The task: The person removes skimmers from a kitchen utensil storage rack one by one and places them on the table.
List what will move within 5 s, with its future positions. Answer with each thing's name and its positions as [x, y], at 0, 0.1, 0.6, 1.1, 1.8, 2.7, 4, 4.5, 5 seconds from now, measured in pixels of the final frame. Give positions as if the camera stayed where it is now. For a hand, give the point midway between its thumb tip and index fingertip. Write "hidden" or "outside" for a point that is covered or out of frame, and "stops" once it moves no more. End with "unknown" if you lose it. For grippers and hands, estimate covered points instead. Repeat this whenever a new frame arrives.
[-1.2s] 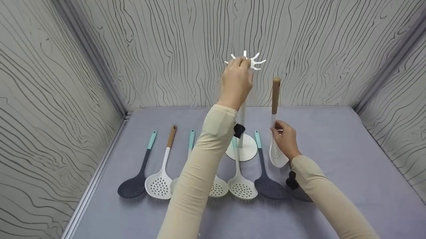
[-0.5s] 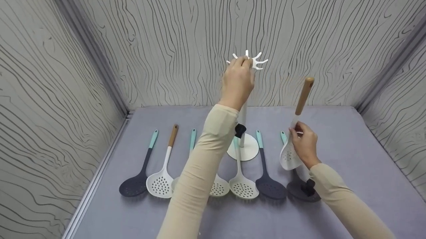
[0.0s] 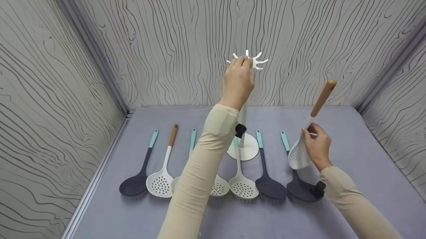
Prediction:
white skimmer with wooden handle: [308, 124] [310, 124] [321, 128] [326, 131] [330, 135] [331, 141] [325, 144] [323, 145] [322, 147]
right hand: [310, 132] [312, 132] [323, 136] [328, 140] [332, 144] [334, 150] [329, 154] unknown

